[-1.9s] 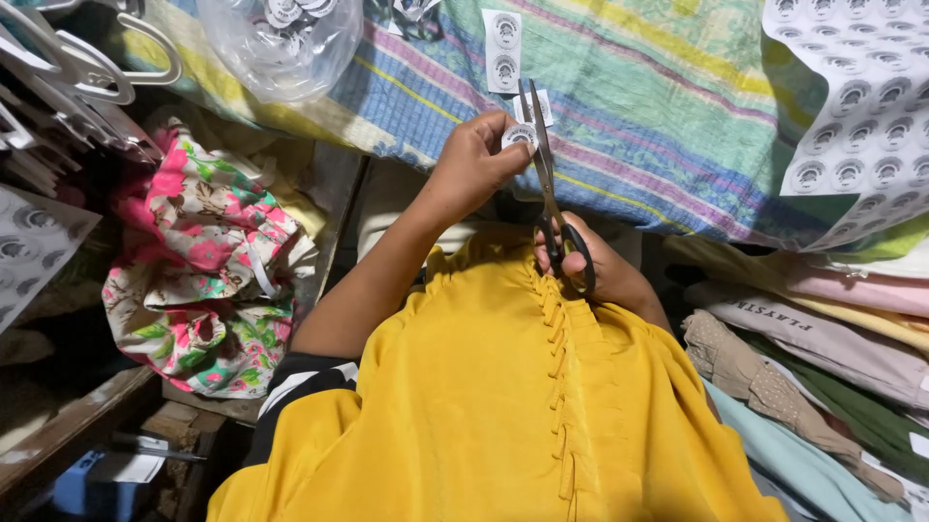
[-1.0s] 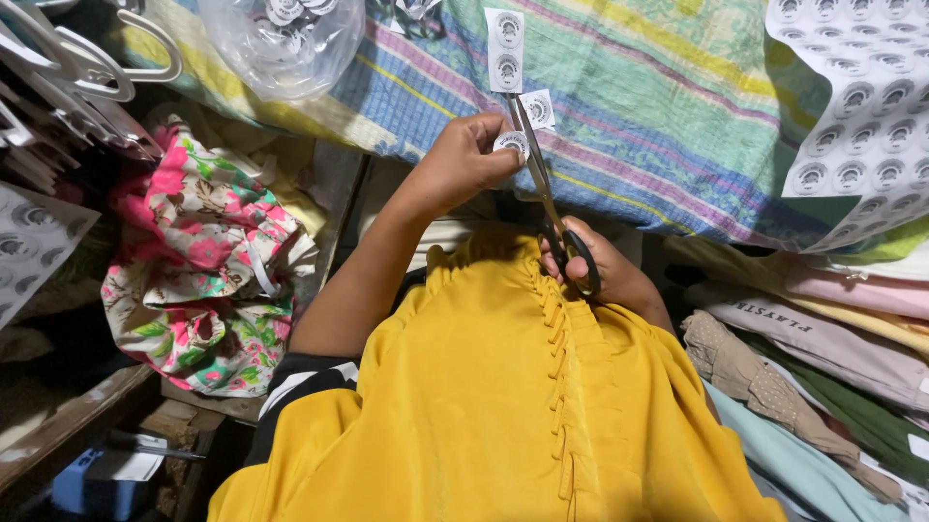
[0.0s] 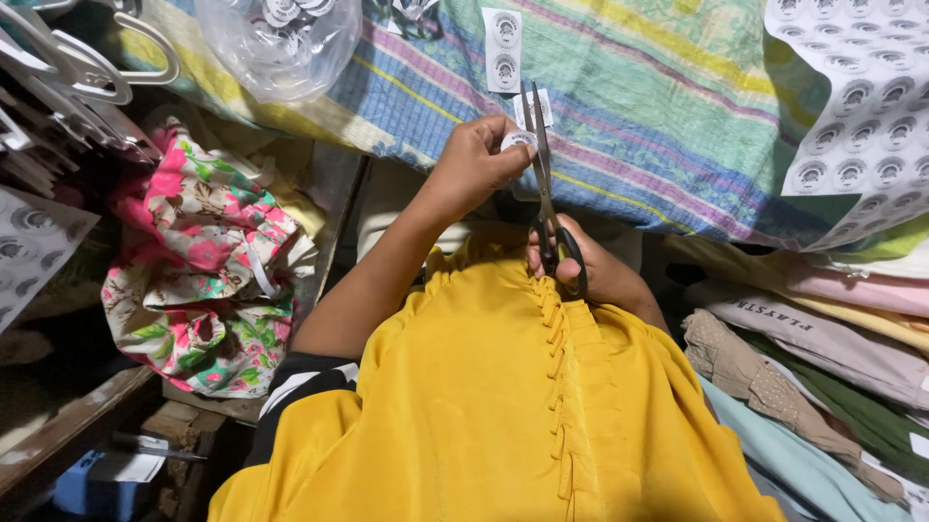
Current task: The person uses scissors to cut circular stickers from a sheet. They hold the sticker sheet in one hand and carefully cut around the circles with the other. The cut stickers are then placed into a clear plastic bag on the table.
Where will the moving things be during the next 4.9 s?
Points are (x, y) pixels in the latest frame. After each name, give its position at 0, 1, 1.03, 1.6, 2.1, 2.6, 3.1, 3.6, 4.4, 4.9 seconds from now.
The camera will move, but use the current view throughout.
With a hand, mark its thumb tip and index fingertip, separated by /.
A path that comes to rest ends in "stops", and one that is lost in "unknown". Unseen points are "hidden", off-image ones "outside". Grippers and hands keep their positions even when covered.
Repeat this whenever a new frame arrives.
black-handled scissors: (546, 203) (551, 204) (551, 204) (550, 193) (543, 123) outside outside outside (574, 6) outside
round printed sticker: (518, 145) (514, 147) (514, 147) (514, 132) (460, 99) (352, 53) hidden hidden hidden hidden
left hand: (530, 151)/(523, 156) (522, 158)/(516, 160) (522, 158)/(515, 161) (514, 144)/(510, 146) (453, 89)/(462, 93) (343, 70)/(328, 27) (347, 33)/(338, 8) (554, 65)/(553, 13) (574, 100)/(574, 77) outside
right hand: (564, 272)/(526, 239) (572, 273)/(543, 249) (571, 274)/(543, 250) (555, 250)/(543, 235) (538, 189)/(531, 164) (523, 52)/(547, 41) (558, 68)/(585, 31) (544, 45)/(567, 8) (535, 99)/(563, 52) (708, 73)/(790, 46)

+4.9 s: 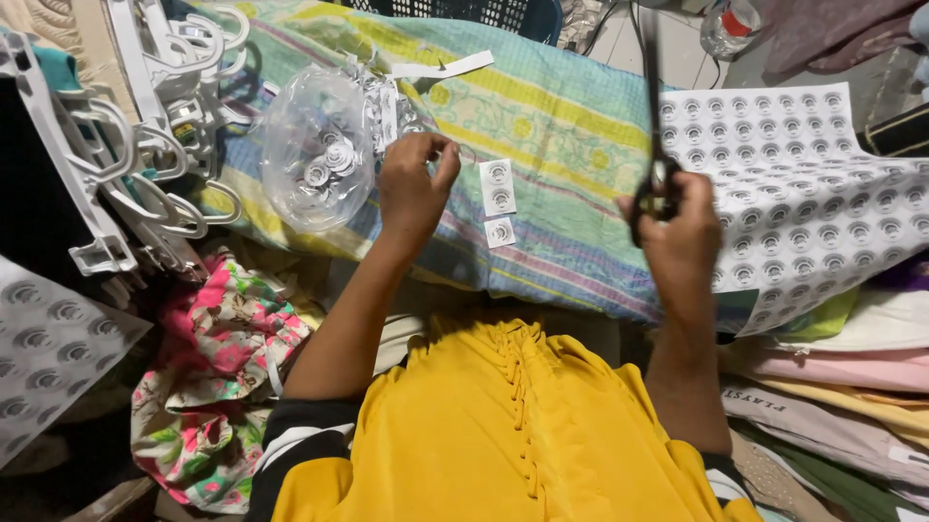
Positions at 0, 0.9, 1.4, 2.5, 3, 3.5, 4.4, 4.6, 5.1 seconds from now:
black-handled scissors: (656, 142) (676, 134) (544, 183) (534, 277) (505, 275) (498, 269) (503, 266) stops
single sticker on square paper: (499, 232) (499, 232) (499, 232) (485, 216) (488, 221) (480, 219) stops
large sticker sheet with notched corner: (784, 200) (736, 184) (651, 189) stops
left hand: (451, 149)/(445, 154) (362, 114)/(365, 119) (245, 62)/(256, 49) (494, 217)/(480, 214) (494, 223)/(492, 230) (485, 221)/(487, 231) stops
right hand: (620, 200)/(669, 181) (675, 189)/(700, 162) (556, 231)/(576, 207) (537, 312)/(516, 302) (514, 312)/(486, 298) (501, 302)/(474, 296) (509, 302)/(486, 299) stops

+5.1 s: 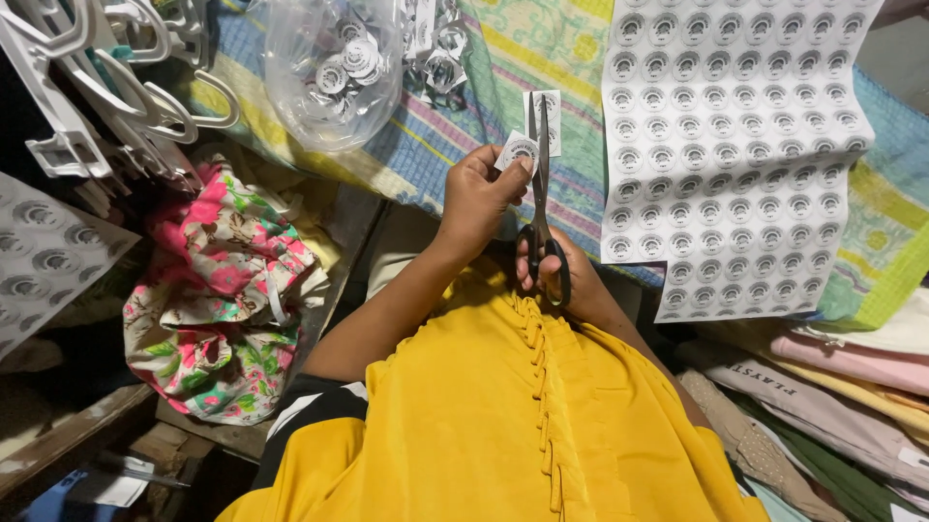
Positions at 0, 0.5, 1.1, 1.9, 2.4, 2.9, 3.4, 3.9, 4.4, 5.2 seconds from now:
right hand: (543, 260)/(515, 249) (553, 266)/(525, 251) (556, 269)/(531, 257) (512, 255)/(519, 245) (550, 269)/(517, 252) (562, 264)/(525, 248) (561, 264)/(529, 253) (562, 267)/(534, 257) (554, 268)/(531, 258) (547, 271)/(517, 259)

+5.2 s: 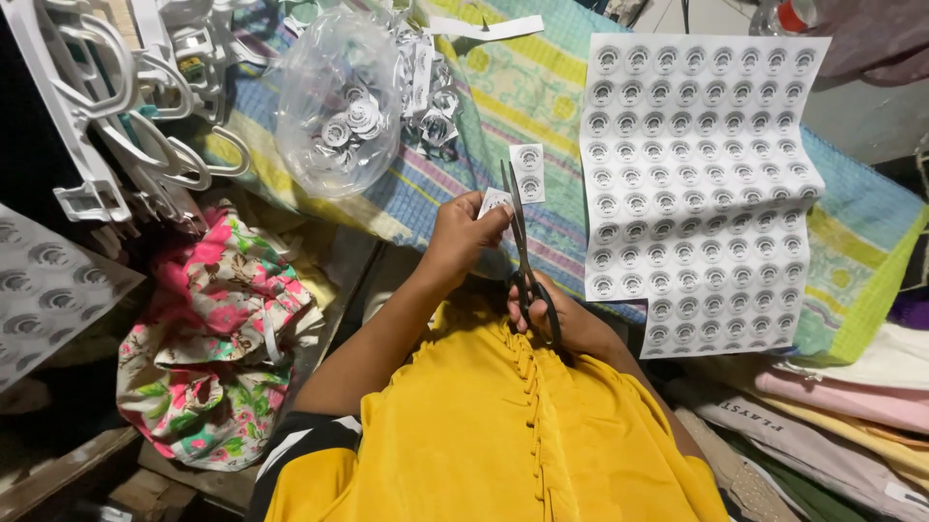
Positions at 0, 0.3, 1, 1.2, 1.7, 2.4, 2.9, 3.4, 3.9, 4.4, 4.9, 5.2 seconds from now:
black-handled scissors: (524, 264) (527, 259) (528, 257) (528, 258) (529, 264) (532, 275) (532, 271) (534, 269) (535, 268) (535, 273) stops
single sticker on square paper: (496, 204) (500, 204) (499, 205) (498, 205) (495, 209) (493, 217) (499, 212) (508, 218) stops
left hand: (510, 210)/(503, 219) (512, 211)/(505, 220) (514, 212)/(510, 221) (511, 215)/(506, 222) (504, 221)/(498, 228) (501, 233)/(495, 237) (515, 220)/(508, 226) (522, 230)/(514, 233) (518, 227)/(514, 230) (514, 235)/(509, 236) (510, 242)/(506, 241) (515, 235)/(510, 234)
right hand: (535, 307)/(507, 296) (549, 308)/(506, 297) (548, 303)/(510, 292) (547, 304)/(512, 295) (548, 313)/(518, 301) (551, 319)/(521, 311) (550, 315)/(519, 308) (552, 316)/(513, 303) (556, 315)/(518, 306) (558, 321)/(522, 312) stops

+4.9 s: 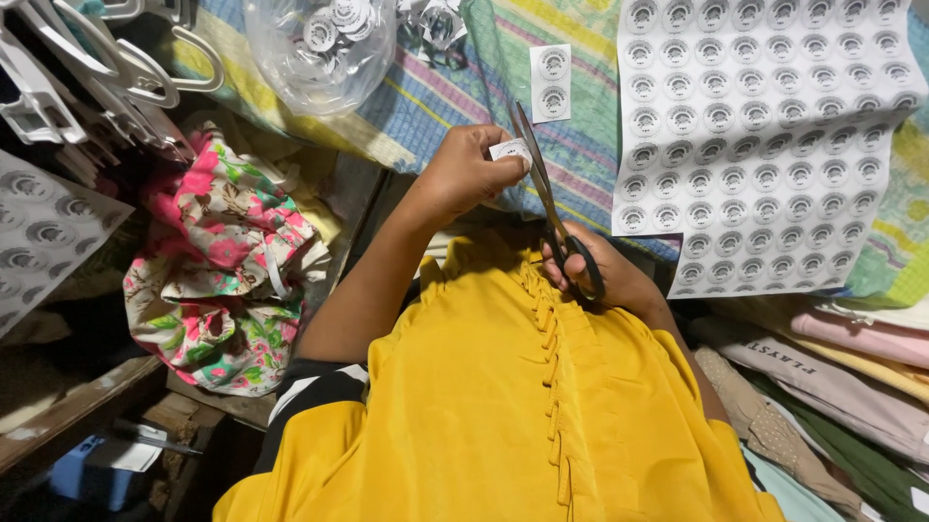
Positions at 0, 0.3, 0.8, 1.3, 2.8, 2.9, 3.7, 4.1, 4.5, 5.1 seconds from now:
single sticker on square paper: (511, 152) (516, 146) (524, 139) (532, 146) (523, 155) (523, 155) (529, 143) (533, 154) (530, 153) (524, 161)
left hand: (522, 170)/(518, 169) (529, 161)/(523, 161) (536, 146)/(532, 154) (543, 158)/(540, 163) (525, 173)/(520, 175) (525, 173)/(518, 176) (541, 152)/(535, 159) (540, 168)/(531, 175) (540, 169)/(529, 174) (530, 177)/(520, 178)
right hand: (571, 265)/(542, 257) (571, 261)/(541, 250) (553, 258)/(520, 239) (562, 257)/(513, 218) (583, 267)/(540, 254) (581, 267)/(541, 254) (565, 260)/(534, 249) (574, 262)/(530, 241) (580, 262)/(536, 245) (578, 267)/(548, 257)

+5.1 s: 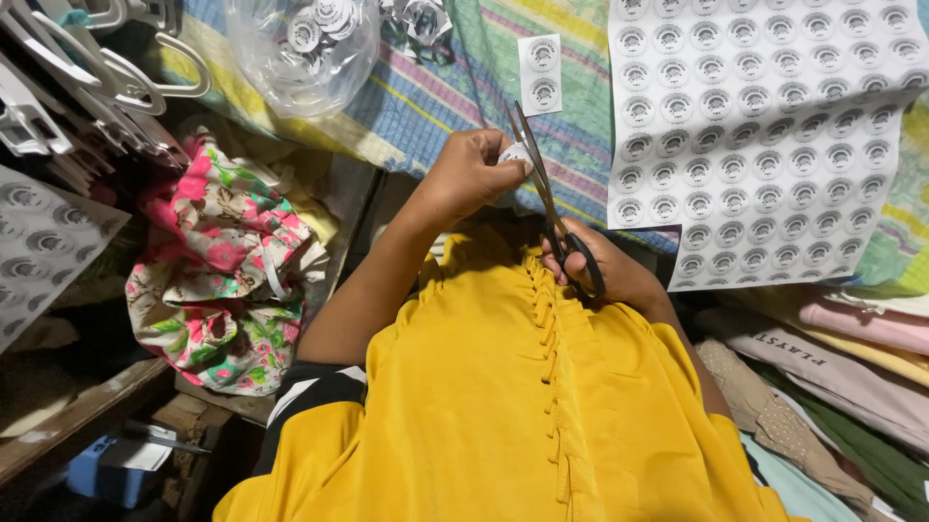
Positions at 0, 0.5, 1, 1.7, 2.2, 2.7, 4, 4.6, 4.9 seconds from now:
left hand: (522, 171)/(513, 173) (534, 154)/(529, 158) (536, 155)/(529, 162) (530, 162)/(523, 168) (521, 167)/(513, 174) (524, 164)/(515, 171) (524, 151)/(519, 159) (516, 160)/(511, 164) (518, 158)/(514, 162)
right hand: (572, 263)/(544, 253) (567, 252)/(541, 241) (569, 259)/(528, 238) (575, 258)/(535, 244) (572, 262)/(543, 252) (562, 260)/(546, 255) (566, 251)/(530, 240) (563, 254)/(537, 249) (557, 252)/(538, 249)

